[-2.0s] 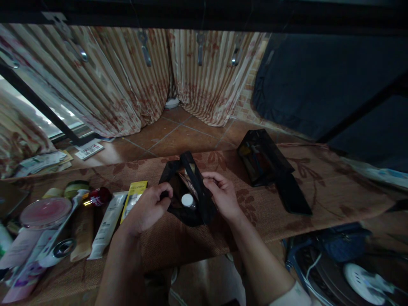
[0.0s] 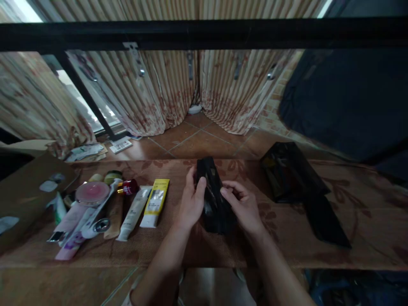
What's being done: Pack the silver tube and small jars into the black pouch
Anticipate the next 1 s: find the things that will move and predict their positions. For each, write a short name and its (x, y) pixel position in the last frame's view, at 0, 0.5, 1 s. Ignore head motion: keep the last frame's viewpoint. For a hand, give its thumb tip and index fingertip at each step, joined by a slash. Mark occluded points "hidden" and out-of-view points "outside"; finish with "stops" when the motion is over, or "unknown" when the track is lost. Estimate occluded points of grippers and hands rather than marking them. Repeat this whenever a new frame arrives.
left hand: (203, 178)/(199, 167) (185, 176)/(193, 175) (192, 184)/(203, 186)
right hand: (221, 189)/(220, 185) (230, 186)/(226, 185) unknown

